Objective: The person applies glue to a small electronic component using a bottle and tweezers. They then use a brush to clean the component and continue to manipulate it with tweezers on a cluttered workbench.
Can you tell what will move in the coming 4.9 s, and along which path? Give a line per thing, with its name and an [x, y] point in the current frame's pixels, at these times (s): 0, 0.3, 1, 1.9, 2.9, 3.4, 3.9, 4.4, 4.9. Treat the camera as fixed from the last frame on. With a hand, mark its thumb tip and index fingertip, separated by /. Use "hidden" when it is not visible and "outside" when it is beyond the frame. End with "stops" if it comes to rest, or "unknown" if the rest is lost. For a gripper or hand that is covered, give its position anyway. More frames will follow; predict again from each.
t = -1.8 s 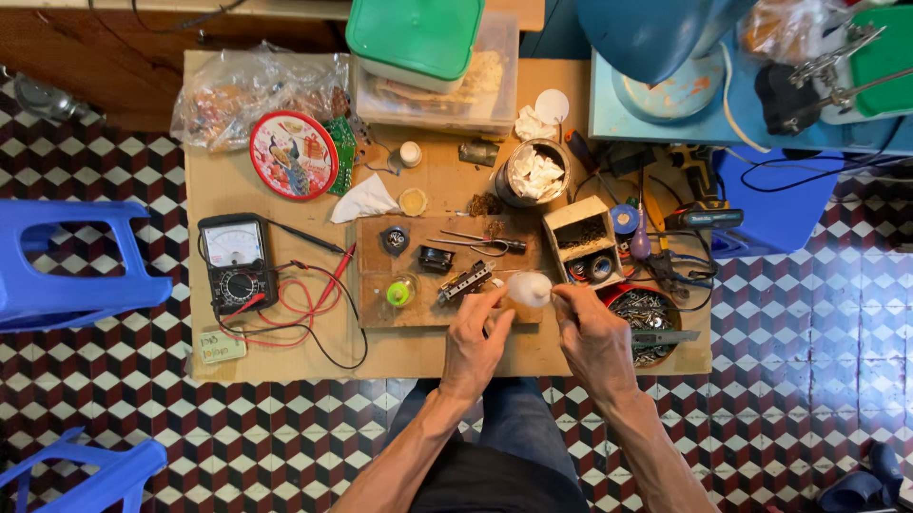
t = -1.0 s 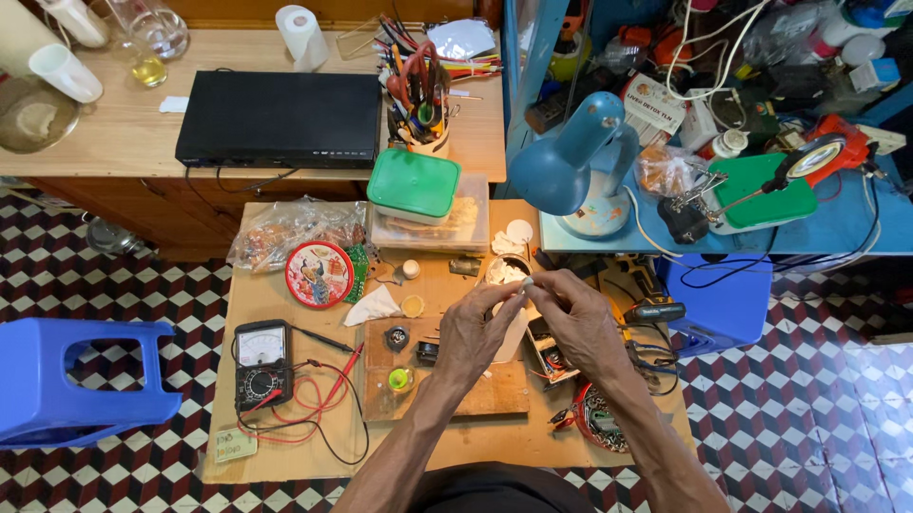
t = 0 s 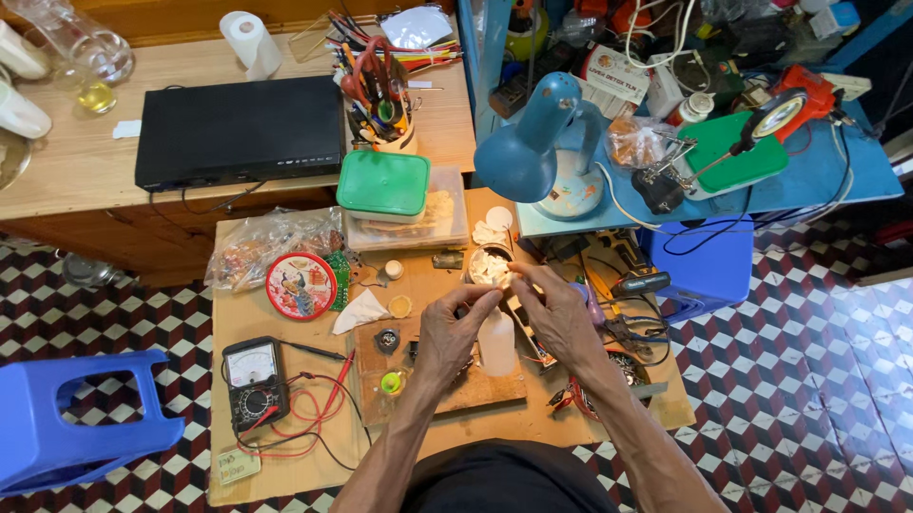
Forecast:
white plastic glue bottle: [496, 339] [485, 321] hidden [436, 306] [474, 324] [518, 372] [517, 358] [531, 298] [513, 270]
small black and metal electronic component: hidden hidden hidden hidden hidden hidden [447, 320] [463, 256] [471, 230]
left hand: [496, 297]/[497, 294] [500, 304]/[493, 295] [503, 298]/[500, 290] [439, 286]/[434, 286] [470, 312]/[467, 307] [432, 319]/[445, 336] [435, 322]/[442, 313] [449, 251]/[460, 249] [459, 229]/[470, 218]
right hand: [515, 283]/[513, 265] [509, 304]/[499, 284] [523, 301]/[527, 290] [550, 308]/[552, 310] [484, 363]/[505, 310] [497, 383]/[517, 350] [504, 365]/[521, 335] [518, 308]/[531, 282] [504, 276]/[514, 255]

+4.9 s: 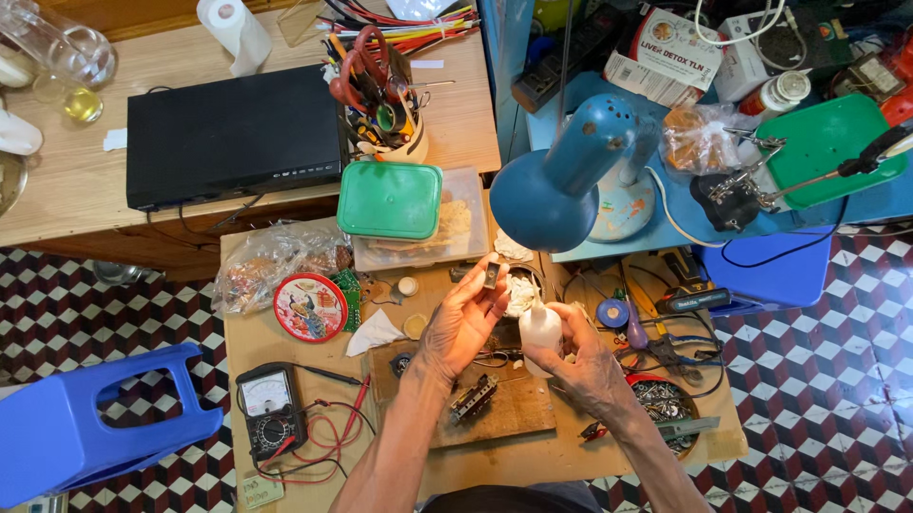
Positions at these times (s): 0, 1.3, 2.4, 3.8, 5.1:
white plastic glue bottle: [541, 333] [555, 322] [544, 314] [554, 313] [547, 317]
small black and metal electronic component: [492, 274] [487, 300] [485, 306] stops
left hand: [478, 276]/[492, 256] [491, 309]/[482, 291] [487, 313]/[481, 299] stops
right hand: [529, 349]/[544, 309] [542, 352]/[544, 330] [520, 346]/[527, 338] [525, 350]/[529, 338] [517, 348]/[522, 344]

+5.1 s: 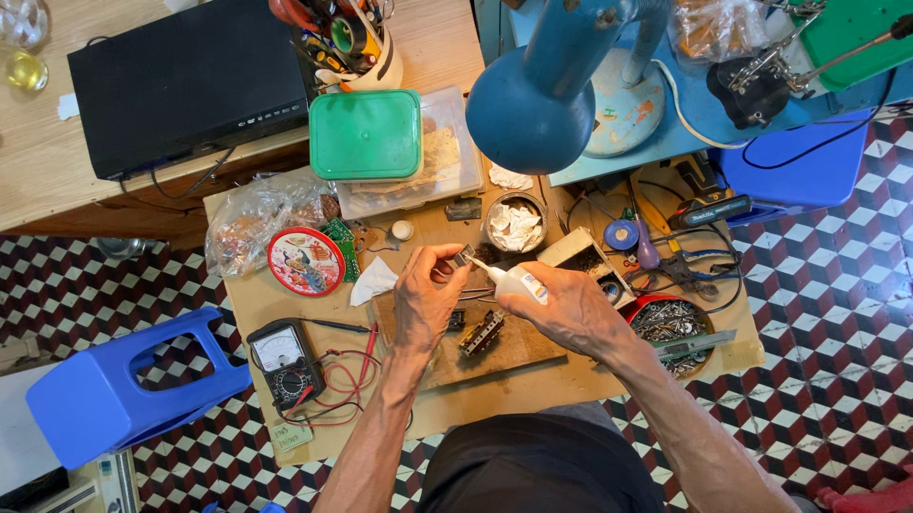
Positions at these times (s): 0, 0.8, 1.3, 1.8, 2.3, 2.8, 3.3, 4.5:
white plastic glue bottle: [521, 286] [523, 286] [520, 287] [519, 287] [557, 312] [503, 348] stops
small black and metal electronic component: [462, 256] [462, 256] [461, 257] [461, 257] [402, 295] [411, 360] [413, 377] [492, 270]
tiny white strip: [515, 303] [515, 303] [515, 303] [515, 303] [515, 303] [515, 303] [510, 303] [494, 269]
left hand: [465, 266]/[457, 248] [463, 265]/[457, 244] [463, 266]/[456, 245] [463, 268]/[455, 247] [408, 306]/[395, 292] [418, 371]/[406, 354] [422, 391]/[411, 364] [490, 286]/[483, 261]
right hand: [504, 301]/[513, 292] [506, 301]/[512, 286] [505, 301]/[511, 286] [504, 303]/[512, 291] [546, 338]/[563, 296] [502, 369]/[504, 332] [518, 296]/[523, 296] [512, 268]/[509, 263]

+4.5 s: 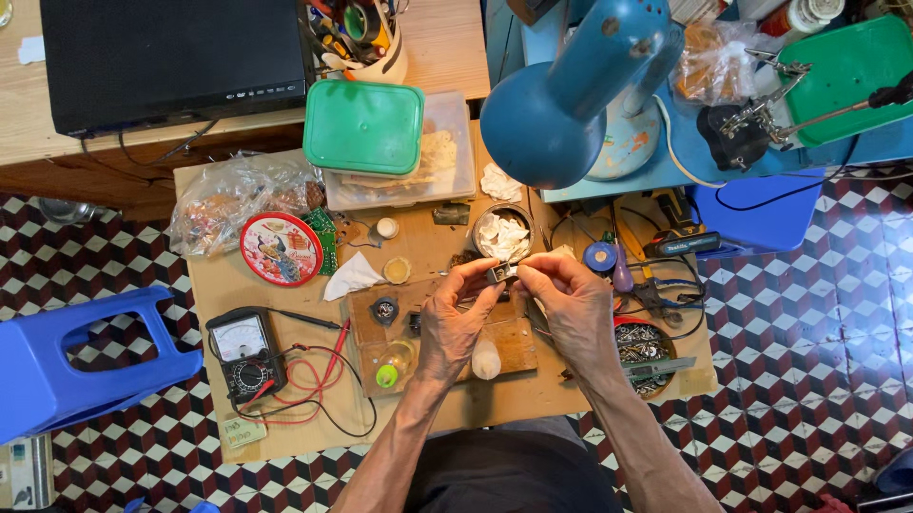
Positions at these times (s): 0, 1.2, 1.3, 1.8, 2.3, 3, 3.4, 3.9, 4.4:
small black and metal electronic component: [502, 272] [501, 276] [500, 277] [509, 276] [512, 275] [507, 283] [510, 288] [505, 302] [457, 316]
left hand: [498, 288]/[493, 263] [501, 286]/[501, 260] [502, 287]/[502, 261] [509, 287]/[510, 262] [500, 284]/[507, 259] [492, 282]/[514, 271] [494, 287]/[517, 278] [485, 293]/[496, 297] [441, 319]/[459, 299]
right hand: [525, 272]/[520, 266] [510, 272]/[514, 267] [511, 274]/[516, 265] [515, 273]/[519, 267] [530, 297]/[526, 267] [508, 298]/[506, 281] [518, 296]/[511, 284] [519, 308]/[510, 296] [560, 354]/[557, 367]

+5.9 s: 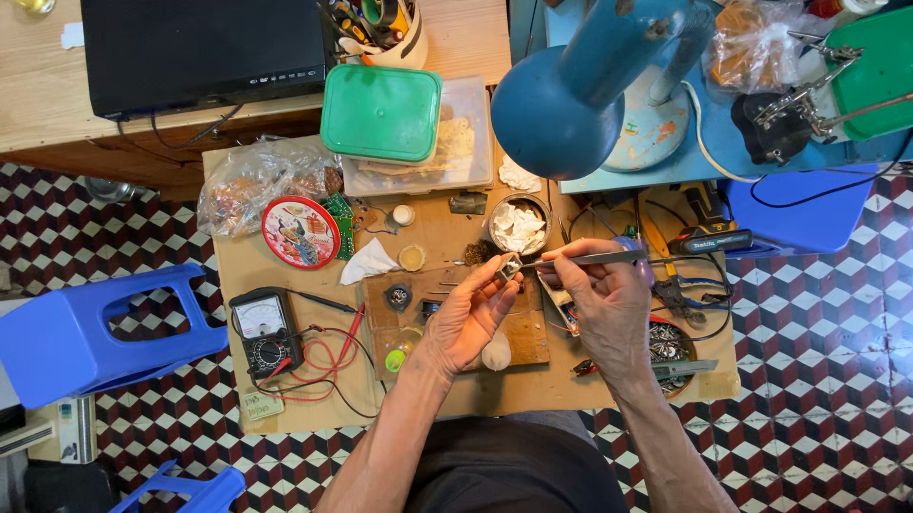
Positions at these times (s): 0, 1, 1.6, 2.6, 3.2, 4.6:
small black and metal electronic component: [509, 266] [506, 269] [505, 268] [499, 265] [454, 285] [374, 248]
metal tweezers: [592, 258] [574, 251] [579, 259] [589, 336] [500, 304] [500, 304]
left hand: [490, 262]/[505, 260] [486, 262]/[498, 261] [486, 264]/[506, 254] [484, 265]/[501, 252] [438, 293]/[447, 278] [368, 263]/[374, 238]
right hand: [563, 261]/[561, 249] [547, 255]/[545, 246] [558, 259]/[554, 253] [595, 302]/[577, 315] [530, 336]/[529, 331] outside

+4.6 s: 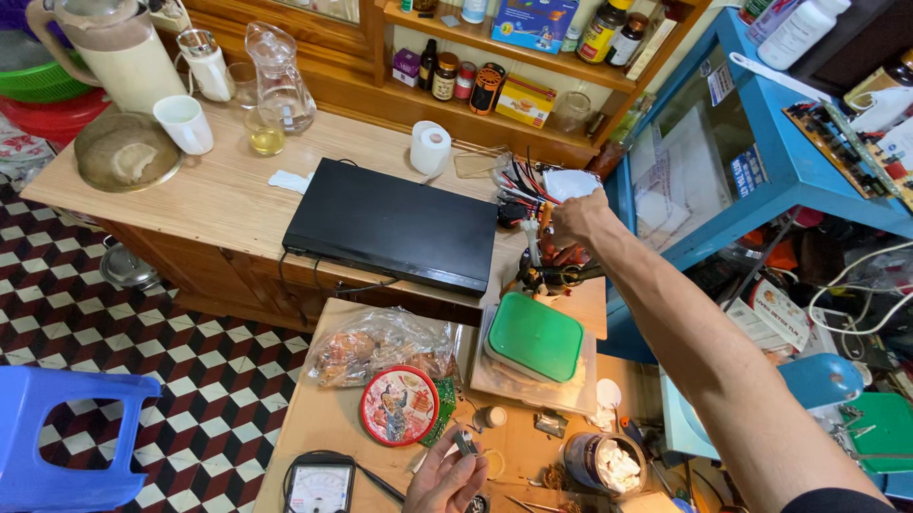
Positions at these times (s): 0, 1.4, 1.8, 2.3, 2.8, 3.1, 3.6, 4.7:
small black and metal electronic component: [465, 443] [617, 471] [611, 469] [606, 471] [605, 479] [590, 481] [530, 482] [575, 488]
red-handled scissors: [559, 249] outside outside outside outside outside outside outside
left hand: [464, 460]/[458, 431] [613, 485]/[603, 454] [610, 482]/[597, 450] [605, 485]/[596, 455] [600, 489]/[597, 465] [584, 491]/[580, 467] [526, 491]/[524, 475] [565, 491]/[567, 474]
right hand: [559, 250]/[571, 239] outside outside outside outside outside outside [594, 495]/[579, 480]

